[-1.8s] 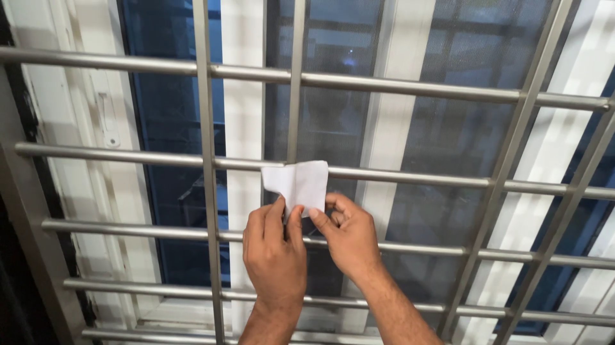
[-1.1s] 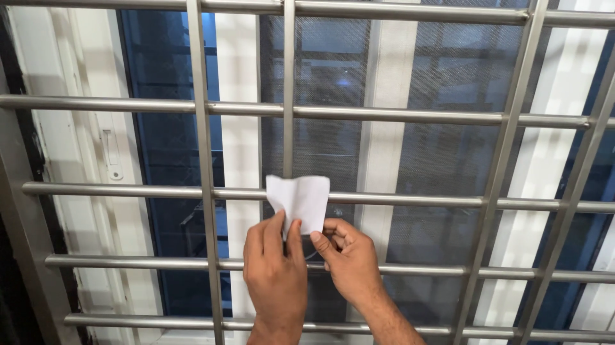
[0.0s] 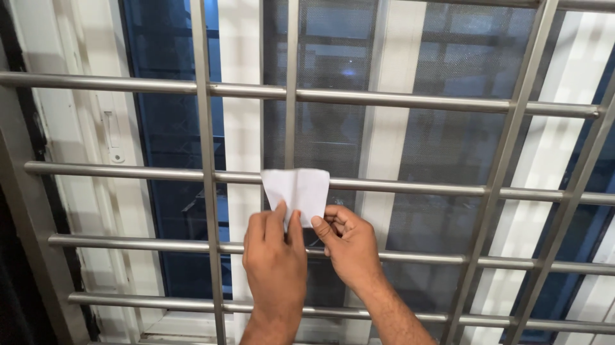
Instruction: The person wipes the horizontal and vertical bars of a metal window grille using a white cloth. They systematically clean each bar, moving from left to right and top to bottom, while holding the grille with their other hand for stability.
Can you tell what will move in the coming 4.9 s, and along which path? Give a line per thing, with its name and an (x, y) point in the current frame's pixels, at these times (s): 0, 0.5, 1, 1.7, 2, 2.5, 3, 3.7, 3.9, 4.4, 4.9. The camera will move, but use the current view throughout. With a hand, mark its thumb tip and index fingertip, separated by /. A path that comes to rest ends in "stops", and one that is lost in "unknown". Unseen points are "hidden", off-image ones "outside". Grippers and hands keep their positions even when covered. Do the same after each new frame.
white cloth: (298, 192) (295, 185) (324, 187) (330, 190) (297, 195) (306, 194) (314, 201) (316, 199) (351, 193) (354, 190) (308, 192)
left hand: (298, 217)/(285, 204) (297, 209)/(282, 200) (306, 211)/(292, 190) (305, 199)/(310, 175) (279, 190)/(287, 174) (280, 194)/(281, 179) (278, 197)/(271, 189) (284, 190)/(276, 180) (285, 194)/(277, 185) stops
right hand: (314, 220)/(312, 216) (316, 210)/(314, 206) (328, 221)/(321, 224) (334, 211)/(337, 169) (309, 203)/(302, 161) (315, 193)/(322, 191) (313, 196)/(316, 189) (313, 193)/(320, 187) (302, 202)/(296, 190) (305, 201)/(302, 196) (308, 202)/(314, 193)

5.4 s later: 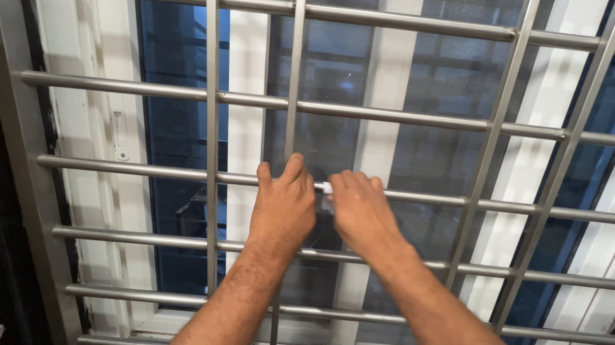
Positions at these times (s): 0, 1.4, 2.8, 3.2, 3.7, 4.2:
white cloth: (328, 190) (346, 198) (359, 208) (386, 207) stops
right hand: (330, 196)/(333, 191) (334, 214)/(348, 184) (340, 233)/(368, 184) (384, 229)/(393, 180) (390, 226)/(399, 184) (388, 225)/(398, 185)

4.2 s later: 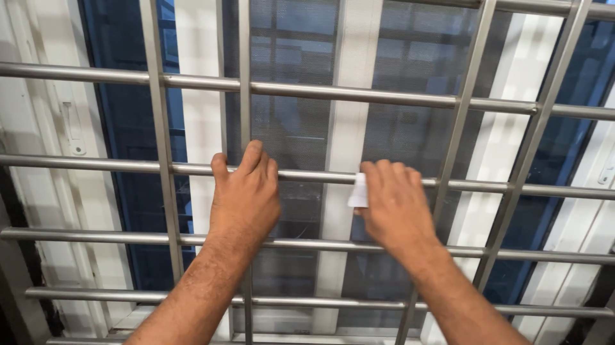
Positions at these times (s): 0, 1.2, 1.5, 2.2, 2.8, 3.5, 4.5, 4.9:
white cloth: (358, 192) (388, 189) (364, 191) (379, 186) (362, 191) (373, 194) (466, 214) (460, 201)
left hand: (265, 185)/(262, 171) (326, 202)/(329, 171) (328, 204)/(329, 169) (324, 203)/(329, 175) (325, 204)/(329, 172) (328, 205)/(331, 172) (325, 199)/(330, 169) (324, 203)/(331, 176)
right hand: (359, 207)/(366, 166) (411, 194)/(391, 164) (385, 194)/(367, 160) (402, 199)/(377, 165) (393, 201)/(369, 163) (394, 197)/(379, 163) (460, 221)/(470, 195) (487, 210)/(462, 171)

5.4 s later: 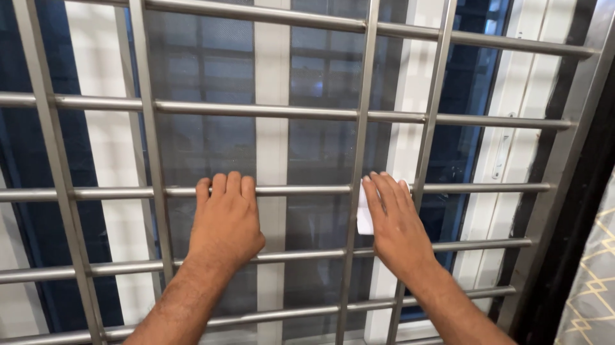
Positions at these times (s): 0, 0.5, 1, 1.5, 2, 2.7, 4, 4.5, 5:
white cloth: (365, 211) (363, 211) (364, 206) (360, 207) (363, 208) (362, 208) (392, 215) (435, 194) (434, 209)
left hand: (244, 219)/(245, 194) (303, 229)/(303, 174) (304, 229)/(303, 181) (303, 231)/(304, 183) (305, 227)/(305, 184) (305, 227)/(307, 181) (311, 222)/(312, 178) (307, 227)/(310, 183) (305, 232)/(308, 188)
right hand: (389, 219)/(367, 179) (385, 231)/(367, 190) (386, 215)/(361, 176) (380, 212)/(359, 183) (387, 220)/(363, 183) (378, 209)/(362, 186) (416, 244)/(404, 201) (440, 225)/(427, 187) (452, 217)/(429, 187)

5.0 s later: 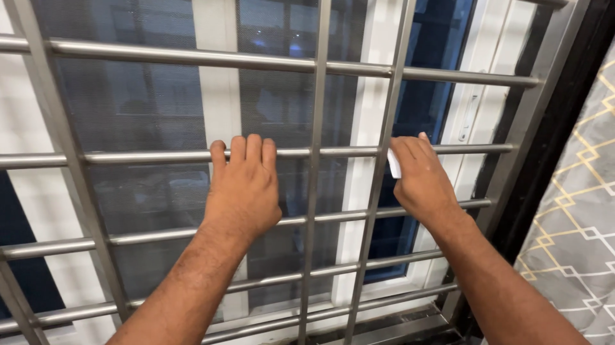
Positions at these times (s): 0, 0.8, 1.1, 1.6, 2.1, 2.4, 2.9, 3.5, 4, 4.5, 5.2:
white cloth: (394, 164) (397, 159) (410, 156) (399, 156) (390, 158) (410, 157) (411, 161) (416, 158) (433, 160) (459, 155) (488, 154)
left hand: (263, 192)/(264, 145) (267, 192)/(267, 142) (324, 180)/(295, 133) (338, 177)/(296, 142) (336, 176)/(295, 149) (336, 176)/(296, 151) (334, 177)/(295, 150) (332, 176)/(292, 149) (326, 178)/(285, 159) (326, 174)/(283, 154) (331, 172)/(288, 149)
right hand: (411, 171)/(390, 141) (411, 168)/(395, 142) (425, 162)/(407, 145) (421, 162)/(401, 139) (404, 159)/(391, 134) (427, 167)/(408, 139) (432, 167)/(406, 138) (417, 175)/(416, 137) (448, 166)/(431, 140) (477, 164)/(454, 136) (501, 161)/(483, 133)

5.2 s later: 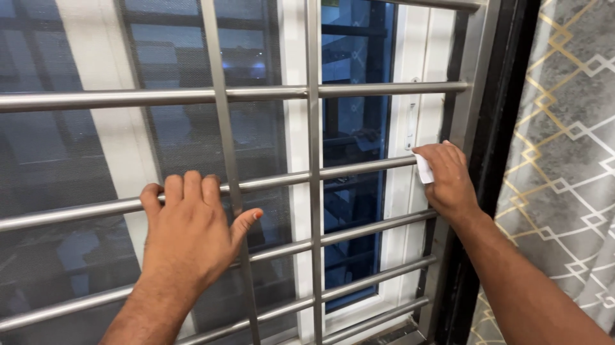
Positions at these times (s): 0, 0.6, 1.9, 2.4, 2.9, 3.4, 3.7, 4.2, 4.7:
white cloth: (424, 169) (415, 171) (377, 177) (356, 182) (363, 179) (344, 149) (332, 130) (325, 140) (324, 125)
left hand: (257, 213)/(210, 194) (262, 216)/(216, 190) (267, 217)/(220, 190) (267, 217)/(220, 192) (268, 215)/(224, 190) (272, 210)/(229, 190) (274, 206)/(230, 185) stops
right hand: (438, 173)/(415, 149) (427, 176)/(401, 160) (390, 182)/(369, 163) (381, 184)/(345, 161) (389, 188)/(358, 160) (344, 138)/(337, 129) (347, 111)/(327, 108) (318, 113)/(309, 120) (319, 108)/(310, 123)

